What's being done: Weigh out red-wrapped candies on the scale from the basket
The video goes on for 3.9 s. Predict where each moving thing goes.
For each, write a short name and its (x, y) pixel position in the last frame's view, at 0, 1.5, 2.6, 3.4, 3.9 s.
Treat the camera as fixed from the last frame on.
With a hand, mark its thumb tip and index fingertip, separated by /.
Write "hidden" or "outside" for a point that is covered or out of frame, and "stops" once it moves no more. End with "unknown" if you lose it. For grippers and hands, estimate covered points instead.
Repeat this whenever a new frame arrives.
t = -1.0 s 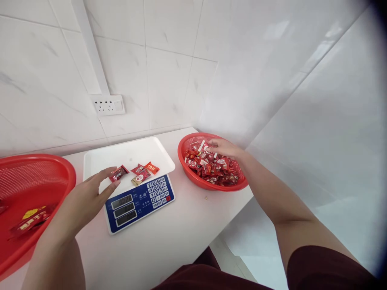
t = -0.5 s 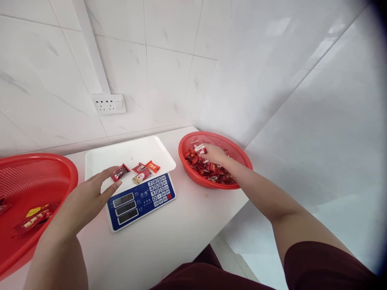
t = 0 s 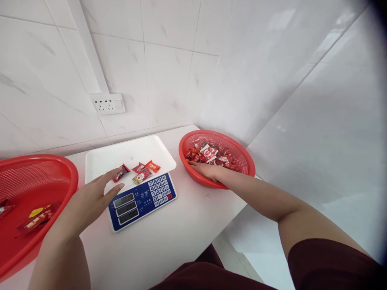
red and white KitKat packet: hidden hidden hidden (127, 182) (133, 174)
small orange-red candy: (153, 167) (153, 167) (153, 167) (147, 167) (144, 166)
left hand: (122, 181)/(121, 170) (122, 184)/(123, 168) (122, 183)/(123, 168) (123, 189)/(125, 175) (128, 182)/(127, 166)
right hand: (194, 173)/(186, 166) (205, 146)/(204, 143) (205, 151)/(200, 146) (153, 182)/(144, 175) (147, 171)/(136, 166)

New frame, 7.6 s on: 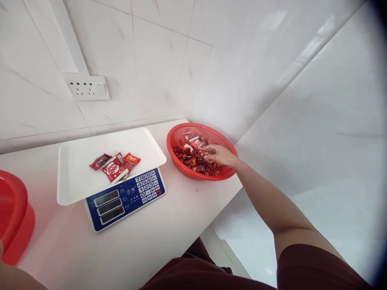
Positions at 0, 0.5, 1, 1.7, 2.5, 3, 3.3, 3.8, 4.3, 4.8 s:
dark red nut-print packet: hidden (209, 152) (188, 149) (139, 165) (139, 165) (144, 164) (140, 162) (129, 164) stops
right hand: (205, 157)/(200, 150) (205, 158)/(202, 148) (184, 152)/(180, 149) (159, 174)/(154, 171) (146, 222)/(148, 230) (150, 221)/(153, 230) (149, 221)/(152, 230) (148, 220)/(151, 229) (145, 230)/(151, 237) (142, 238)/(146, 244)

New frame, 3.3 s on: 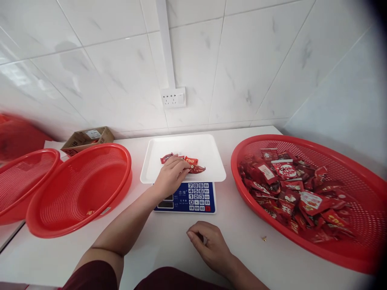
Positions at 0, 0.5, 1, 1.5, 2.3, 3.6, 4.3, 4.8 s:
red and white KitKat packet: (173, 170) (173, 170) (173, 170) (173, 170) (173, 170) (100, 187) (100, 187) hidden
dark red nut-print packet: (196, 169) (187, 167) (187, 167) (187, 167) (187, 167) (200, 174) (165, 153) (87, 208)
left hand: (187, 169)/(190, 169) (166, 173)/(160, 156) (141, 175)/(139, 163) (159, 173)/(168, 160) (180, 179)/(176, 165) (204, 179)/(204, 163) (168, 154)/(170, 142) (109, 166)/(102, 151)
right hand: (190, 232)/(190, 242) (189, 230)/(190, 240) (185, 236)/(188, 246) (181, 240)/(183, 247) (183, 242)/(179, 243) (184, 241)/(178, 239) (184, 242)/(179, 241) (182, 245)/(177, 244)

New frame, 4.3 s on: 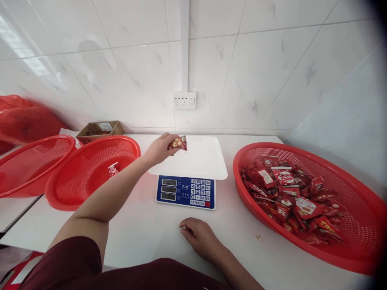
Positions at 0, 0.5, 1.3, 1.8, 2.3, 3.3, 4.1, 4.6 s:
dark red nut-print packet: (179, 143) (124, 170) stops
small orange-red candy: hidden hidden hidden hidden hidden (293, 176) (290, 180) (223, 160)
left hand: (176, 148)/(179, 138) (124, 153)/(118, 139) (163, 159)/(159, 137) (162, 155)/(163, 137) (163, 155)/(165, 139) (171, 163)/(176, 153) (173, 167)/(178, 157) (148, 148)/(154, 142)
right hand: (184, 230)/(178, 229) (182, 232)/(177, 232) (297, 231)/(286, 196) (302, 183)/(297, 178) (283, 226)/(285, 210) (279, 184)/(276, 170) (297, 174)/(293, 170) (222, 150)/(224, 150)

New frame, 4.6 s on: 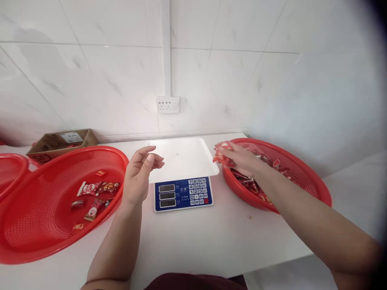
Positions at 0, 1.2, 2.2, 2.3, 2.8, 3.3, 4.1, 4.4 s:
small orange-red candy: (219, 157) (159, 166) (167, 168) stops
small orange-red candy: hidden (190, 151) (184, 163) (184, 163) (184, 163) (184, 163) hidden hidden
small red candy: (225, 160) (177, 165) (177, 165) (177, 165) (177, 165) (177, 165) hidden hidden
large red snack packet: hidden hidden hidden hidden hidden (283, 182) (174, 158) (174, 158)
dark red packet with white label: hidden hidden hidden hidden hidden hidden (210, 154) (228, 190)
left hand: (153, 155)/(155, 149) (159, 166)/(160, 158) (172, 161)/(170, 156) (172, 162)/(170, 156) (168, 162)/(167, 156) (170, 164)/(170, 156) (157, 160)/(158, 153) (149, 156)/(150, 150)
right hand: (217, 148)/(217, 148) (183, 157)/(184, 153) (253, 172)/(250, 172) (243, 175)/(242, 173) (277, 175)/(271, 172) (289, 178)/(280, 171) (203, 154)/(201, 146) (219, 180)/(217, 165)

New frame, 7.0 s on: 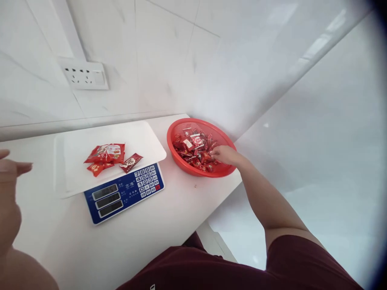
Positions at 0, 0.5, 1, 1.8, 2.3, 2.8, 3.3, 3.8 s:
large red snack packet: (107, 153) (107, 153) (107, 153) (107, 153) (107, 153) (112, 155) (82, 142) (100, 152)
small red and white candy packet: hidden hidden (199, 149) (114, 173) stops
right hand: (212, 156)/(211, 159) (208, 164)/(205, 162) (195, 149)/(195, 154) (148, 200)/(160, 209) (128, 237)/(124, 247) (135, 246)/(122, 248) stops

